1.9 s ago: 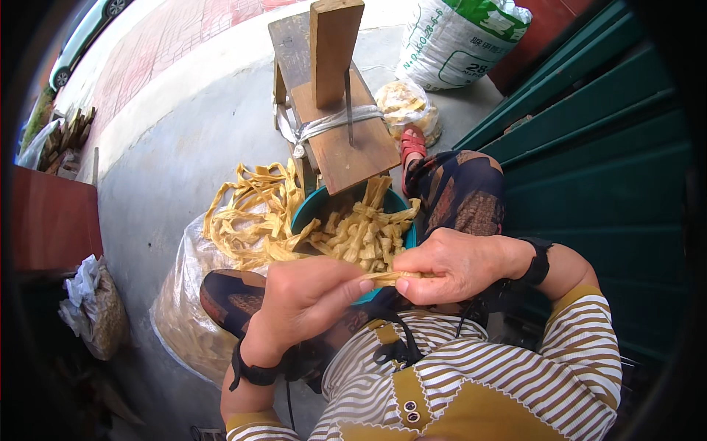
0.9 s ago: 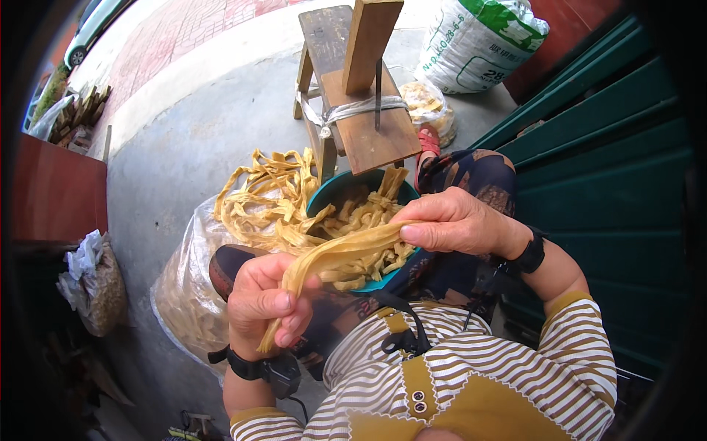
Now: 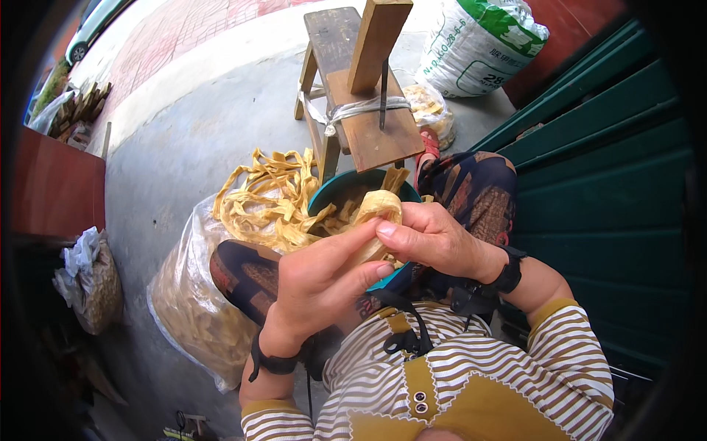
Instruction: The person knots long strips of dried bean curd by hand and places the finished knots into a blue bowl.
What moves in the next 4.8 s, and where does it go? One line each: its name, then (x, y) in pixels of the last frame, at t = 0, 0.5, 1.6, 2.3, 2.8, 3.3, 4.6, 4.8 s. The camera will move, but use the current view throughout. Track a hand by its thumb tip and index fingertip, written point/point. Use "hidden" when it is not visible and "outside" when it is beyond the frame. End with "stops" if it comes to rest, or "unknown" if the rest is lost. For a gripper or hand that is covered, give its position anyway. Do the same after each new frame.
short dried bean curd strip: (378, 209) (370, 255) (346, 256) (369, 295) (320, 181) (379, 204) (351, 239) (351, 244)
left hand: (380, 264)/(378, 222) (353, 250)/(348, 222) (317, 263)/(313, 270) (348, 311)/(336, 315) (293, 245)/(317, 204) (359, 266)/(346, 222) (333, 246)/(324, 207) (320, 250)/(321, 220)
right hand: (384, 225)/(365, 234) (378, 275)/(374, 259) (392, 258)/(407, 245) (407, 293)/(408, 279) (381, 221)/(373, 212) (397, 213)/(368, 201) (363, 272)/(368, 257) (366, 272)/(367, 250)

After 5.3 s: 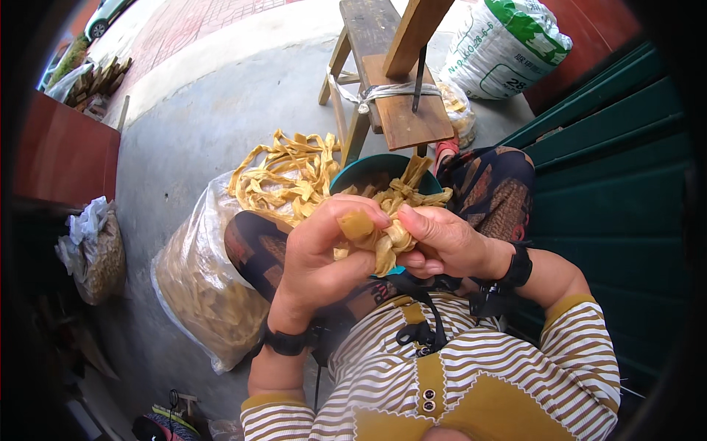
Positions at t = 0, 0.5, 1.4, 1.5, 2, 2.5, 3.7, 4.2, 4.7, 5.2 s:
short dried bean curd strip: (389, 234) (376, 229) (390, 239) (399, 241) (373, 231) (423, 195) (422, 104) (469, 104) (426, 116) (451, 112)
left hand: (367, 250)/(378, 214) (329, 237)/(308, 211) (305, 203)/(308, 196) (325, 202)/(330, 195) (318, 205)/(316, 199) (412, 203)/(407, 194) (406, 102)/(397, 103) (397, 134)/(394, 105) (408, 116)/(403, 114) (368, 115)/(362, 120)
right hand: (401, 207)/(399, 253) (416, 231)/(406, 254) (434, 245)/(431, 271) (416, 238)/(408, 268) (400, 240)/(412, 261) (443, 190)/(430, 211) (437, 109)/(437, 115) (452, 103)/(453, 115) (443, 122)/(442, 119) (447, 122)/(453, 132)

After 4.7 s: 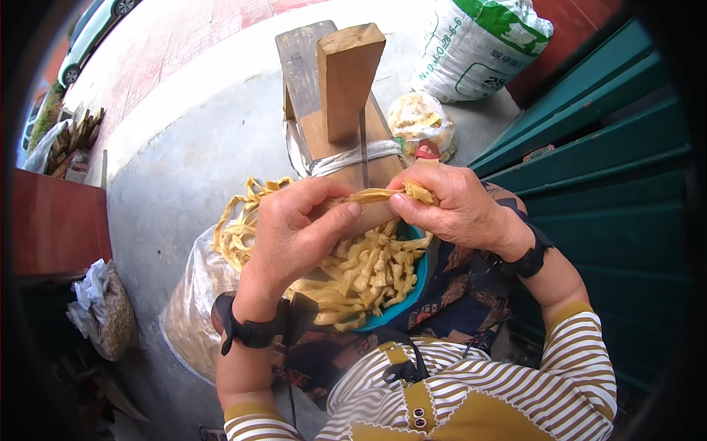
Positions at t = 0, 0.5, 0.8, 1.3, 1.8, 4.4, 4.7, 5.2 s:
short dried bean curd strip: (378, 195) (412, 174) hidden hidden hidden hidden hidden hidden
long dried bean curd strip: hidden hidden (323, 305) (319, 289) (247, 311) (225, 295) (365, 324) (395, 306)
left hand: (354, 206)/(350, 197) (316, 196)/(312, 199) (327, 256)/(319, 242) (309, 285)/(300, 278) (219, 352)/(240, 329) unknown
right hand: (399, 201)/(399, 191) (407, 190)/(418, 193) (377, 269)/(387, 253) (346, 282)/(321, 254) (319, 298)/(316, 287) (496, 317)/(469, 313) (414, 338)/(404, 326) (460, 267)/(454, 265)

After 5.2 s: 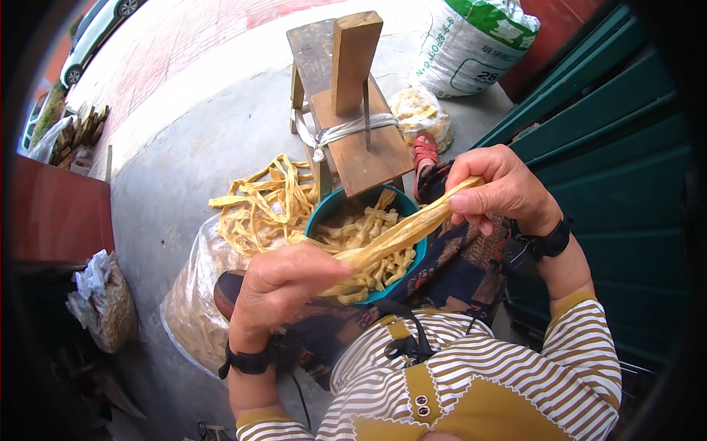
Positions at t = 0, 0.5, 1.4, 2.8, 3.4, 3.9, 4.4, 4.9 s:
long dried bean curd strip: (398, 235) (369, 251) (379, 235) (392, 261) (383, 274) (370, 135) (399, 179) (394, 277)
left hand: (329, 279)/(342, 260) (360, 258)/(364, 234) (372, 240)/(358, 214) (371, 272)/(369, 254) (361, 285)/(353, 276) (349, 134)/(337, 144) (377, 235)/(377, 207) (368, 262)/(370, 259)
right hand: (453, 200)/(449, 204) (407, 245)/(397, 257) (396, 235)/(370, 233) (420, 224)/(412, 269) (405, 268)/(418, 287) (394, 133)/(400, 133) (428, 145)/(409, 160) (411, 275)/(402, 271)

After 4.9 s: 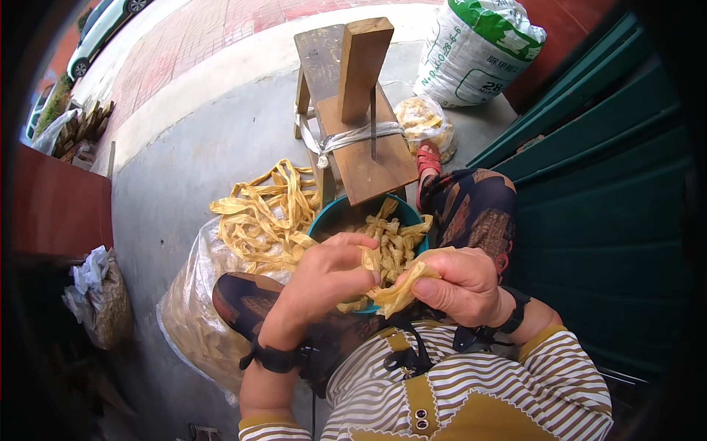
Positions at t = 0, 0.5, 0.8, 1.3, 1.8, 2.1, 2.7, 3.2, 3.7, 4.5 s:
long dried bean curd strip: (395, 289) (387, 292) (375, 256) (373, 271) (372, 255) (383, 273) (385, 318) (381, 236) (372, 149) (446, 217)
left hand: (370, 273)/(371, 270) (380, 291)/(380, 259) (373, 258)/(367, 240) (360, 259)/(359, 239) (388, 273)/(385, 252) (347, 280)/(349, 268) (365, 324)/(366, 314) (363, 241)/(354, 223) (350, 146)/(336, 163) (403, 280)/(408, 262)
right hand: (414, 288)/(405, 283) (394, 260)/(391, 278) (396, 254)/(382, 238) (400, 272)/(370, 271) (388, 267)/(397, 283) (422, 251)/(413, 284) (407, 314)/(422, 336) (406, 226)/(402, 244) (396, 148)/(405, 148) (507, 185)/(472, 187)

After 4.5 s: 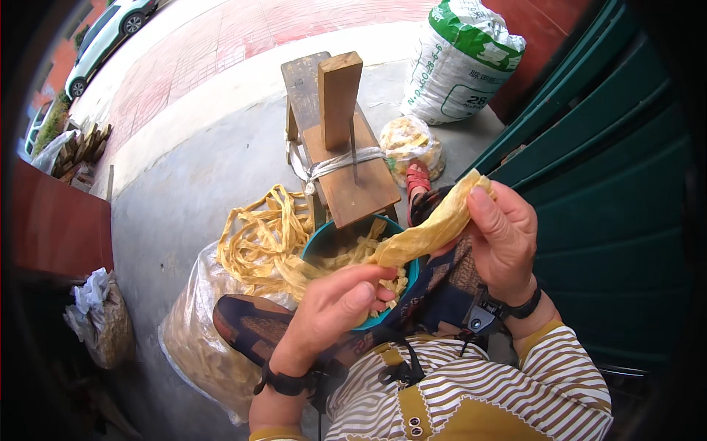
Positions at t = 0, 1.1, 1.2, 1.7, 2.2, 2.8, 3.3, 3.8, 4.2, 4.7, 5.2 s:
long dried bean curd strip: (420, 235) (366, 277) (359, 293) (364, 286) (370, 288) (402, 330) (362, 294) (380, 287) (366, 210) (317, 184) (322, 239)
left hand: (383, 293)/(391, 277) (355, 272)/(346, 249) (344, 272)/(331, 255) (360, 278)/(385, 284) (339, 301)/(342, 285) (389, 337)/(380, 329) (364, 314)/(356, 285) (371, 294)/(364, 287) (350, 220)/(341, 219) (313, 179)/(318, 191) (342, 229)/(340, 229)
right hand: (472, 201)/(440, 206) (389, 279)/(362, 268) (384, 289)/(353, 279) (385, 270)/(361, 273) (410, 273)/(398, 298) (390, 324)/(395, 350) (379, 275)/(395, 317) (388, 301)/(395, 295) (388, 207)/(391, 211) (379, 189)/(386, 207) (375, 227)/(367, 266)

